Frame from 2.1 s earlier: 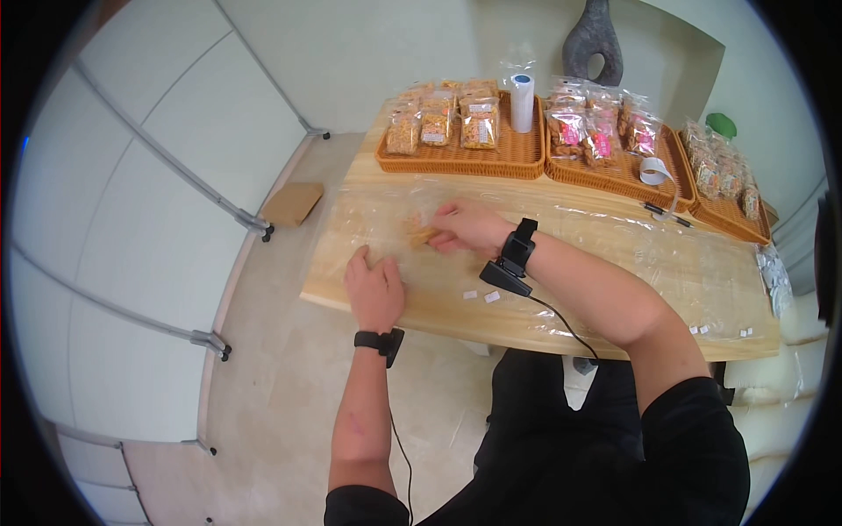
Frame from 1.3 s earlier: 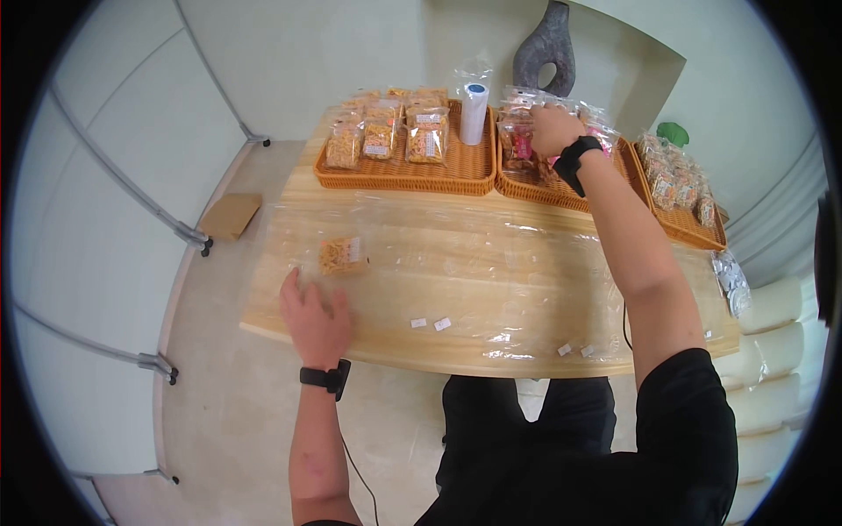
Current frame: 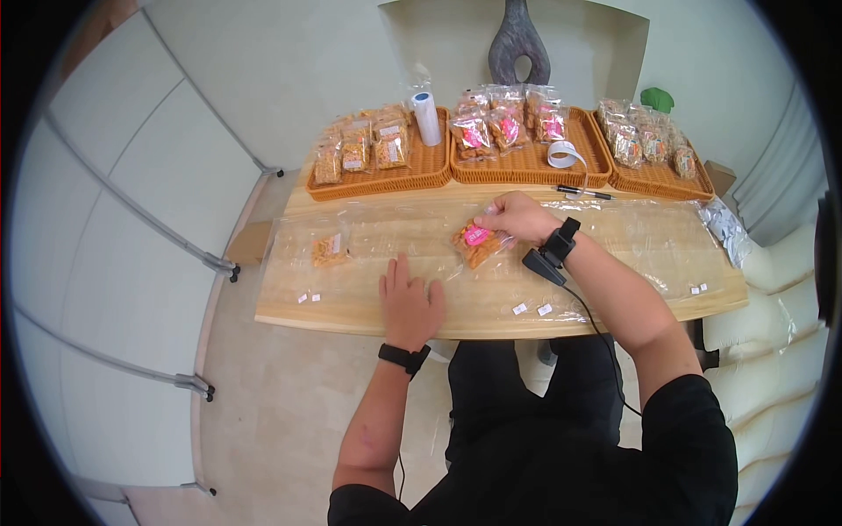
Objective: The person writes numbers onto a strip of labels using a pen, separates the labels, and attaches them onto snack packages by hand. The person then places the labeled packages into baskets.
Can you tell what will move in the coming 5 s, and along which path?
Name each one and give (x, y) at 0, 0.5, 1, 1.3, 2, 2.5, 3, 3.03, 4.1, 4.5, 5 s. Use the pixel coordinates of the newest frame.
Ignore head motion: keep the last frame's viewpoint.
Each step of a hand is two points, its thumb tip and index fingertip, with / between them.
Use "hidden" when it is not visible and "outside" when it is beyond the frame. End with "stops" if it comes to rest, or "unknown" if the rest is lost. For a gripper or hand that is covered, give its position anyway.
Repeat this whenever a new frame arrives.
pink-label snack packet: (478, 242) (482, 236) (426, 236) (418, 236) stops
pink-label snack packet: (471, 135) (471, 135) (471, 135) (471, 135) (470, 137) (579, 194) (618, 236) (617, 238) (555, 243) stops
multicolored snack packet: (626, 149) (626, 149) (626, 149) (626, 149) (626, 149) (626, 149) (626, 149) (626, 149) (626, 149) (624, 152) (685, 197)
left hand: (438, 285)/(420, 285) (420, 279)/(417, 284) (417, 280)/(416, 281) (429, 283)/(414, 280) (428, 287)/(411, 280) (525, 291)/(501, 281) (579, 294)/(555, 288) (577, 293)/(555, 289) (581, 292)/(564, 291) (576, 293)/(563, 289) (626, 293)/(612, 278)
right hand: (476, 221)/(494, 229) (482, 216)/(494, 226) (452, 223)/(452, 233) (480, 175)/(486, 173) (479, 134)/(474, 116) (583, 183)/(592, 186) (625, 222)/(627, 220) (626, 224)/(627, 222) (642, 164)/(643, 155) (630, 156)/(632, 138) (687, 187)/(690, 192)

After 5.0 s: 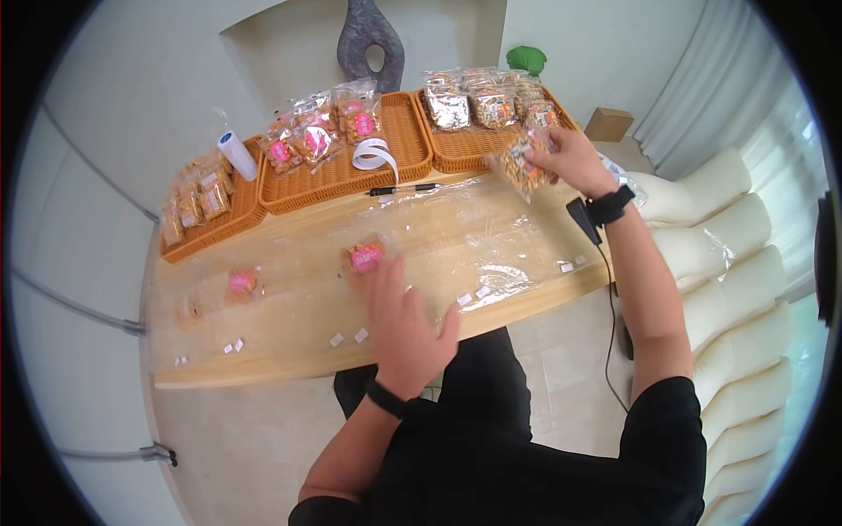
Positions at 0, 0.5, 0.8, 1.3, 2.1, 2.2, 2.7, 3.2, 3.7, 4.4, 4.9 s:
multicolored snack packet: (524, 164) (544, 214) (543, 214) (538, 219) (476, 226) stops
multicolored snack packet: (493, 109) (493, 109) (493, 109) (493, 109) (493, 109) (493, 109) (488, 108) (596, 149) (615, 209) (597, 198) (558, 211)
left hand: (443, 306)/(419, 294) (508, 284)/(472, 272) (497, 278)/(474, 272) (488, 276)/(479, 278) (499, 280)/(482, 277) (501, 282)/(484, 277) (504, 284)/(486, 277) (550, 302)/(538, 292) (592, 290)/(575, 274) (588, 282)/(575, 259) (590, 285)/(581, 266)
right hand: (525, 152)/(536, 155) (543, 202)/(555, 207) (543, 201)/(556, 208) (536, 207)/(554, 214) (522, 166)/(527, 168) (522, 150)/(528, 145) (503, 124)/(499, 96) (601, 149)/(605, 144) (617, 207)/(626, 195) (598, 196)/(610, 183) (589, 198)/(589, 207)

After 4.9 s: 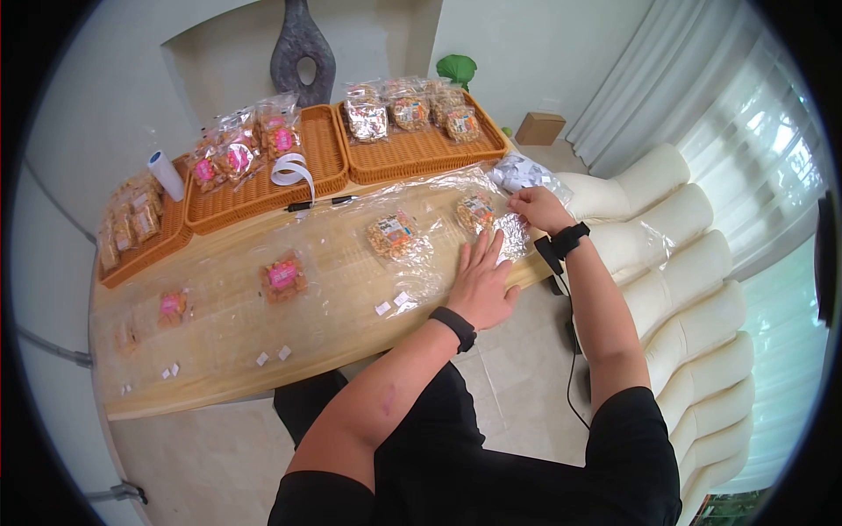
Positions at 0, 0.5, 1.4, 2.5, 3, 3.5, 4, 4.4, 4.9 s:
multicolored snack packet: (393, 235) (393, 235) (393, 235) (393, 235) (393, 235) (414, 217) (398, 118) (376, 131) (371, 132)
multicolored snack packet: (478, 214) (477, 213) (486, 208) (416, 117) stops
left hand: (514, 286)/(503, 267) (500, 306)/(479, 284) (499, 306)/(474, 284) (497, 304)/(475, 286) (416, 320)/(397, 308) (406, 321)/(385, 308) (406, 320)/(383, 308) (405, 320)/(382, 308) (335, 349)/(319, 344)
right hand: (510, 199)/(511, 208) (496, 208)/(505, 217) (514, 202)/(513, 208) (445, 114)/(441, 111) (427, 227)/(434, 234) (444, 199)/(445, 207) (419, 97)/(419, 101) (395, 99)/(393, 97) (327, 256)/(336, 263)

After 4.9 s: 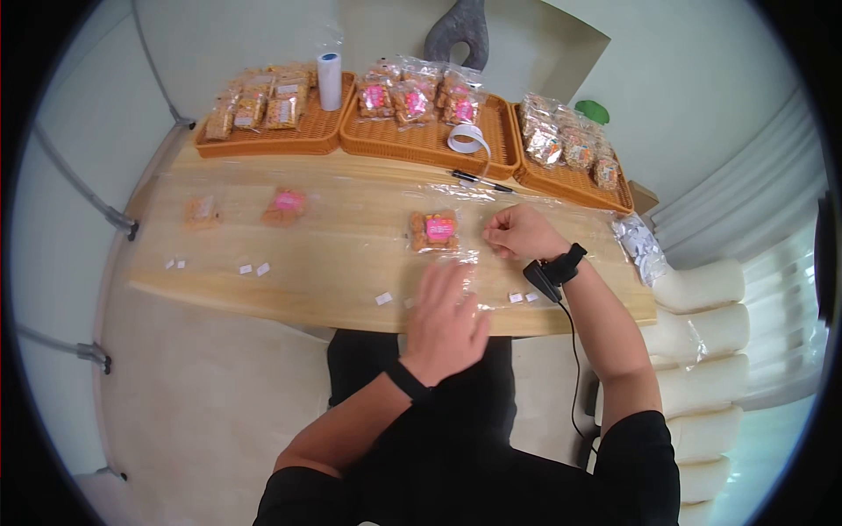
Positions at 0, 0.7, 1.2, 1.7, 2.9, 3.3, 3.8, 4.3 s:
pink-label snack packet: (286, 205) (286, 205) (286, 205) (286, 205) (323, 121) (375, 92) (372, 107) (372, 107)
pink-label snack packet: (435, 230) (509, 201) (419, 108) stops
left hand: (486, 317)/(473, 306) (391, 288)/(380, 289) (391, 285)/(378, 288) (388, 286)/(375, 288) (256, 258)/(246, 259) (256, 260)/(246, 259) (255, 261)/(245, 260) (180, 253)/(168, 241)
right hand: (488, 232)/(492, 241) (537, 174)/(540, 179) (437, 78)/(439, 80) (392, 109)/(395, 112) (331, 87)/(339, 97) (385, 57)/(391, 63) (417, 67)/(421, 72) (249, 214)/(252, 218)

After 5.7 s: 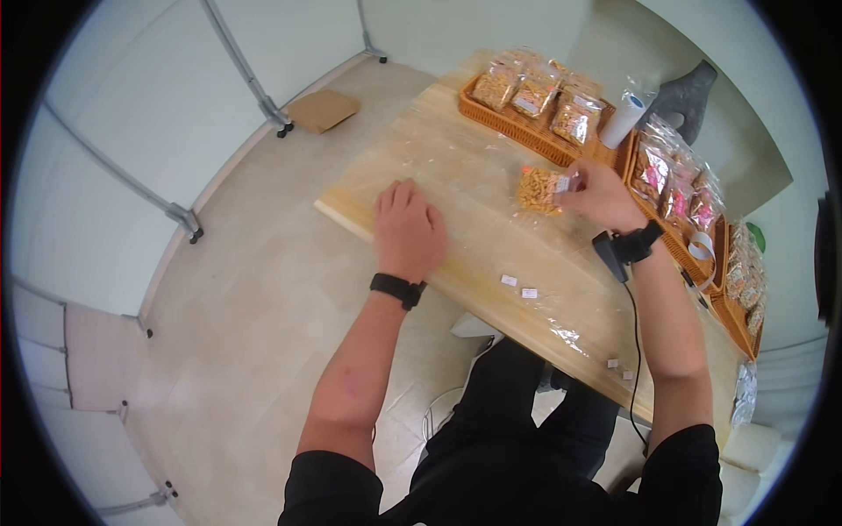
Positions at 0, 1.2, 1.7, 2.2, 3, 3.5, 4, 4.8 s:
yellow snack packet: (543, 189) (581, 123) stops
left hand: (428, 206)/(422, 190) (414, 203)/(413, 180) outside unknown
right hand: (559, 200)/(570, 182) (720, 364)/(722, 358) (725, 427)/(728, 426) stops

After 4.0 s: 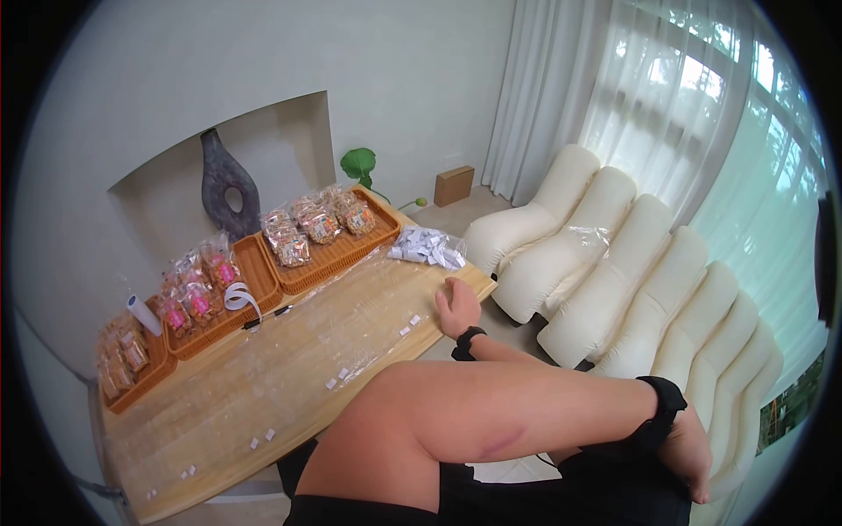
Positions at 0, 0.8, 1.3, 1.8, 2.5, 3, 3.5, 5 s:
left hand: (693, 508)/(688, 497) (683, 499)/(674, 485) (679, 499)/(666, 492) (685, 499)/(672, 496) (689, 496)/(677, 490) (690, 493)/(678, 491) (690, 494)/(675, 493) (685, 478)/(663, 484)

